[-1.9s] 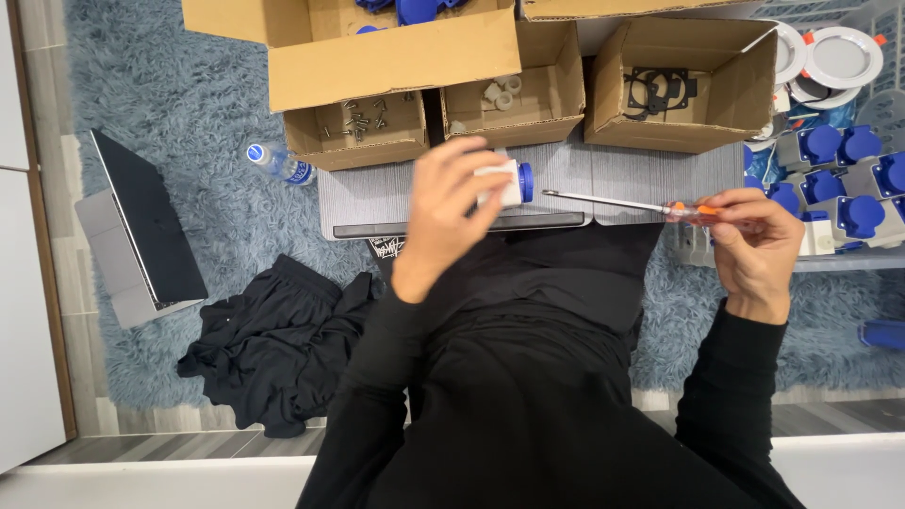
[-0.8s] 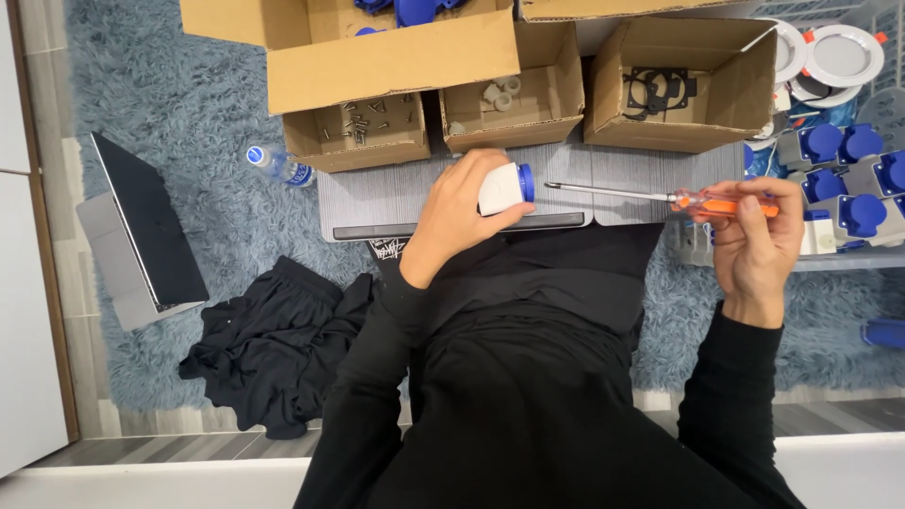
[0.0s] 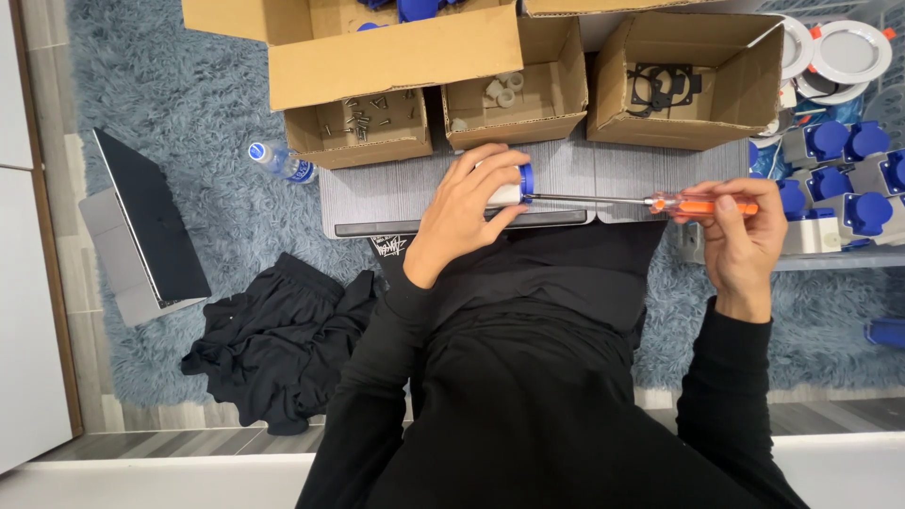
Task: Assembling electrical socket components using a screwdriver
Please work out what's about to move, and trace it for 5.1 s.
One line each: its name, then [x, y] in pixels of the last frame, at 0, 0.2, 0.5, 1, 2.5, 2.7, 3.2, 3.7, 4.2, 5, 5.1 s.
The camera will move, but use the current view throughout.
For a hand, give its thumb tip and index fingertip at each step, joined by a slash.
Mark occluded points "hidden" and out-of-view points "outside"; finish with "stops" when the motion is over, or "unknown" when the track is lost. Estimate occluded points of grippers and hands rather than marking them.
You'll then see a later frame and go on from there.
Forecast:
right hand: [722, 199]/[729, 190] [717, 200]/[724, 189] [710, 196]/[709, 192] [688, 224]/[702, 205] [667, 232]/[688, 196] [685, 196]/[673, 199] [673, 220]/[682, 194] [671, 227]/[691, 196] [672, 228]/[692, 193] [691, 212]/[693, 196] [689, 222]/[703, 203]

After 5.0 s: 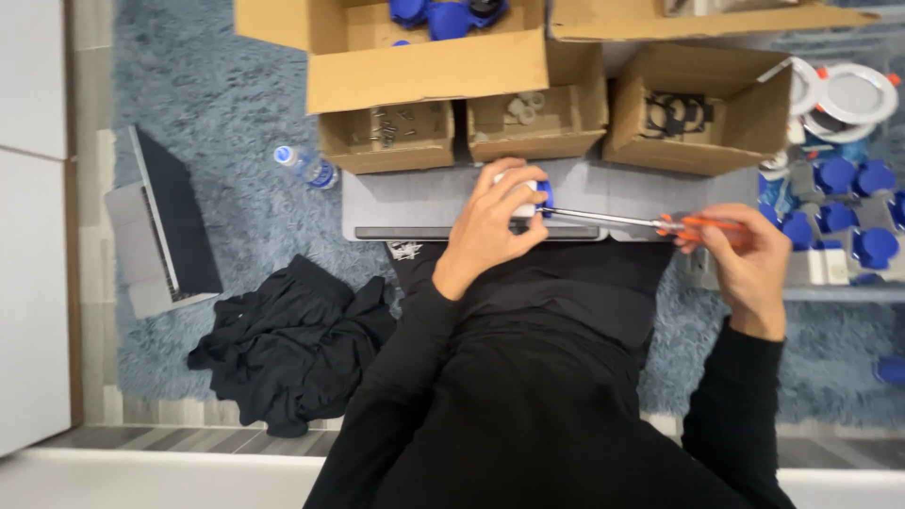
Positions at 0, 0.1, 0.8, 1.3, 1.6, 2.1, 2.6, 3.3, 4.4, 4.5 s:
orange-handled screwdriver: [651, 223] [652, 223] [661, 211] [644, 201] [624, 196] [622, 202] [620, 190] [631, 185] [636, 175] [636, 175]
blue lidded socket with black core: [544, 198] [541, 198] [537, 201] [539, 197] [538, 197] [548, 199] [548, 199] [539, 189] [561, 220] [534, 205]
black rubber gasket: hidden hidden hidden hidden hidden hidden hidden hidden [581, 222] [598, 212]
left hand: [538, 215]/[540, 200] [534, 216]/[537, 199] [535, 218]/[535, 213] [538, 225]/[539, 218] [541, 228]/[542, 224] [445, 163]/[447, 168] [539, 219]/[525, 181] [550, 221]/[559, 168] [574, 254]/[560, 212] [559, 238]/[531, 203]
right hand: [705, 232]/[708, 216] [703, 242]/[717, 224] [707, 229]/[726, 220] [681, 223]/[692, 198] [657, 221]/[669, 201] [653, 227]/[661, 213] [652, 216]/[658, 202] [663, 207]/[675, 197] [589, 207]/[583, 198] [614, 201]/[604, 193]

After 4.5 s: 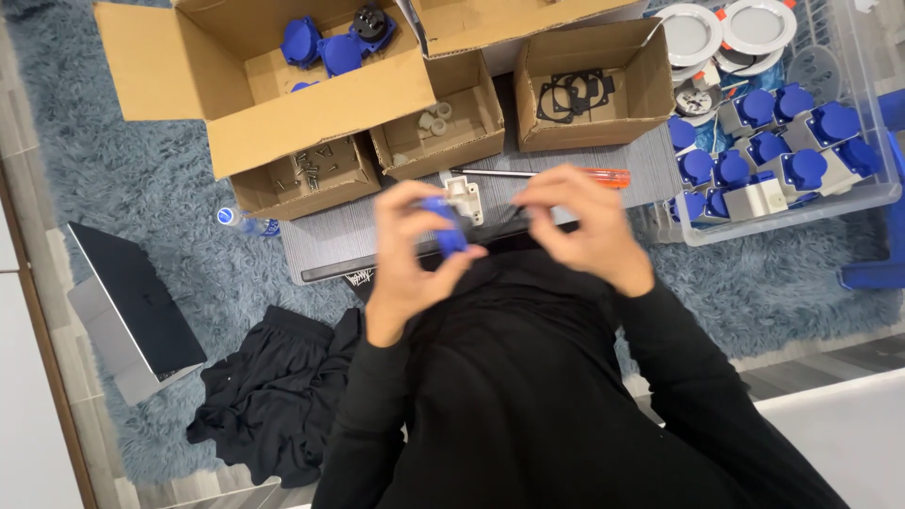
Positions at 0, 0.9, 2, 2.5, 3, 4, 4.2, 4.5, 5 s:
orange-handled screwdriver: [543, 175] [538, 178] [536, 235] [542, 231] [528, 232] [512, 246] stops
blue lidded socket with black core: [448, 226] [380, 236] [399, 254] [407, 253] [386, 236] [406, 240] [399, 238] [374, 242] [388, 247]
left hand: [484, 250]/[448, 223] [332, 240]/[375, 213] [383, 250]/[407, 229] [402, 227]/[424, 232] [372, 215]/[399, 212] [391, 208]/[421, 219] [384, 209]/[413, 214] [346, 219]/[385, 221] [369, 219]/[405, 224]
right hand: [531, 202]/[517, 198] [517, 190]/[511, 179] [531, 243]/[503, 239] [534, 224]/[499, 233] [508, 226]/[490, 219] [495, 244]/[469, 237] [487, 245]/[462, 235] [486, 247]/[469, 240] [480, 248]/[469, 240]

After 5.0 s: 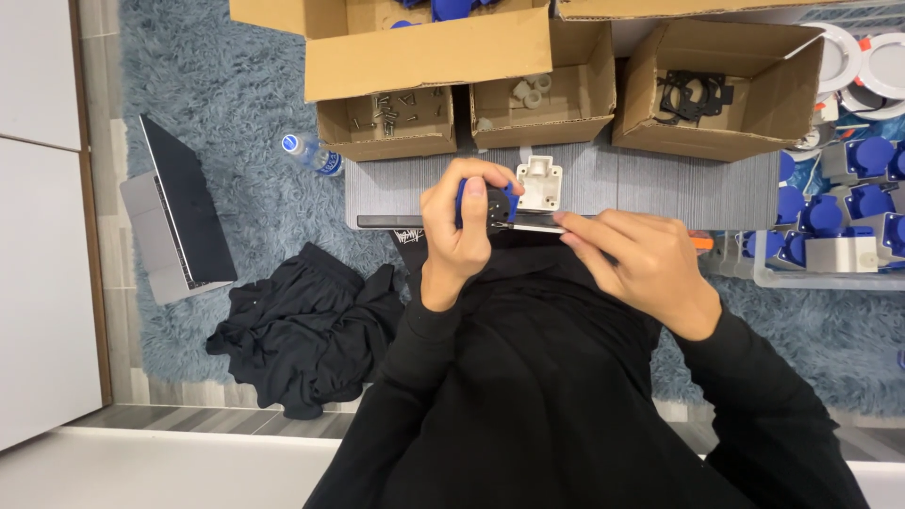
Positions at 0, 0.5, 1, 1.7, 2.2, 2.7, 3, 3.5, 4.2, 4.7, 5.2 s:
orange-handled screwdriver: [605, 233] [600, 239] [667, 194] [669, 182] stops
blue lidded socket with black core: [489, 205] [495, 204] [422, 178] [487, 192] [552, 195] [564, 226] [564, 230] [565, 230] [563, 243] [560, 220] [568, 218]
left hand: [476, 173]/[505, 187] [475, 171]/[508, 186] [395, 172]/[426, 155] [503, 215]/[488, 163] [520, 182]/[568, 140] [528, 197]/[584, 149] [522, 205]/[593, 172] [527, 195]/[602, 180] [542, 227]/[598, 178] [581, 249]/[582, 169] [603, 263]/[579, 157]
right hand: [571, 229]/[560, 218] [566, 232]/[554, 226] [636, 187]/[627, 177] [629, 176]/[628, 160] [556, 241]/[581, 191] [552, 252]/[574, 199] [585, 278]/[600, 198] [636, 220]/[605, 192] [549, 266]/[579, 213] [580, 263]/[604, 185] [593, 216]/[603, 184]

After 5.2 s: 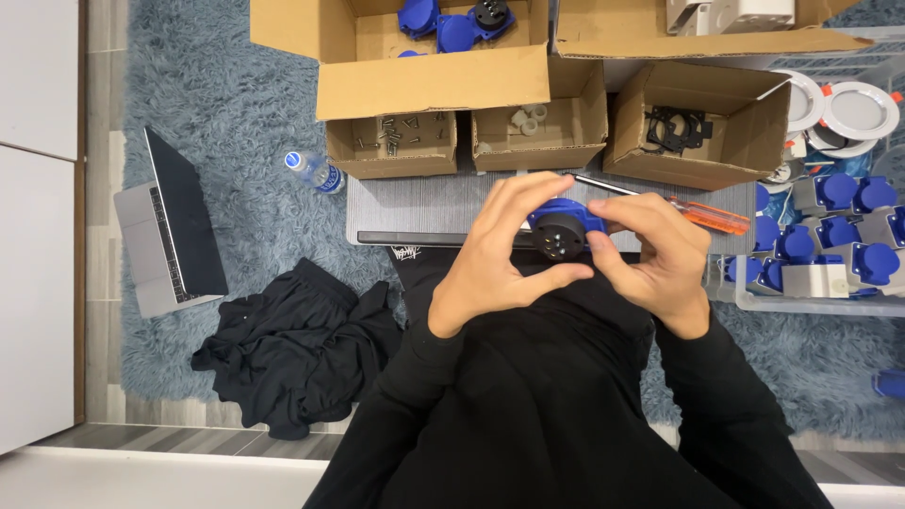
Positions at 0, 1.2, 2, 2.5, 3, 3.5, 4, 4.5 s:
blue lidded socket with black core: [563, 230] [560, 216] [556, 219] [513, 226] [485, 193] [428, 190] [444, 172] [419, 153]
left hand: [596, 273]/[574, 174] [538, 226]/[555, 180] [561, 240]/[562, 177] [549, 234]/[526, 208] [485, 228]/[497, 152] [365, 153]/[428, 163] [439, 211]/[420, 149] [363, 134]/[426, 124]
right hand: [585, 230]/[595, 201] [589, 233]/[588, 218] [587, 222]/[588, 220] [590, 221]/[602, 180] [558, 200]/[556, 183] [546, 203]/[547, 183] [546, 205]/[547, 188] [546, 205]/[546, 192]

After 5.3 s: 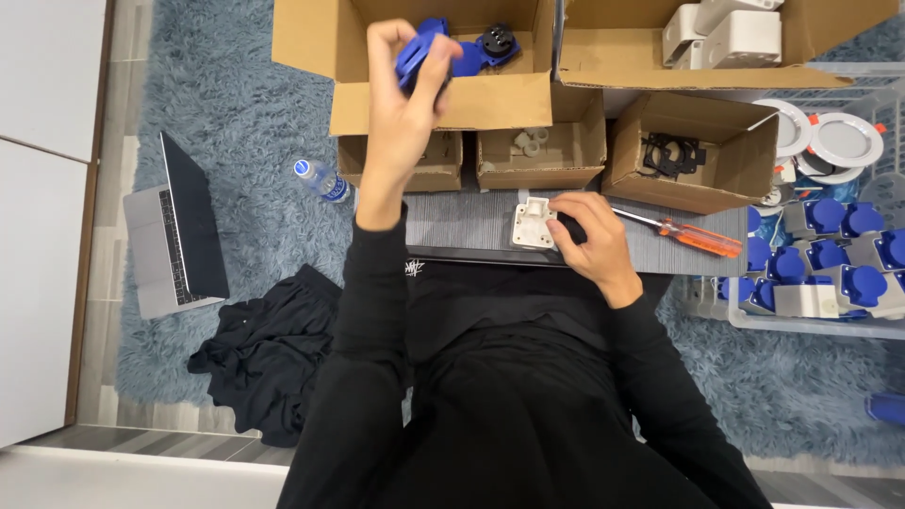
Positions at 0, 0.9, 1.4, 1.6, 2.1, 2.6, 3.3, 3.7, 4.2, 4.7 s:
blue lidded socket with black core: [421, 65] [508, 61] stops
left hand: [442, 57]/[419, 46] [486, 158]/[491, 148] [565, 243]/[543, 191] [544, 234]/[537, 186] [541, 233]/[541, 179] [543, 242]/[551, 190] [537, 247]/[546, 183] [550, 251]/[551, 201] [540, 242]/[540, 178] [545, 240]/[539, 181]
right hand: [551, 221]/[552, 208] [523, 248]/[544, 196] [555, 230]/[551, 200] [538, 247]/[567, 190] [542, 236]/[573, 191] [561, 238]/[570, 188] [541, 239]/[573, 228] [556, 249]/[579, 185] [539, 249]/[567, 204] [547, 244]/[575, 197]

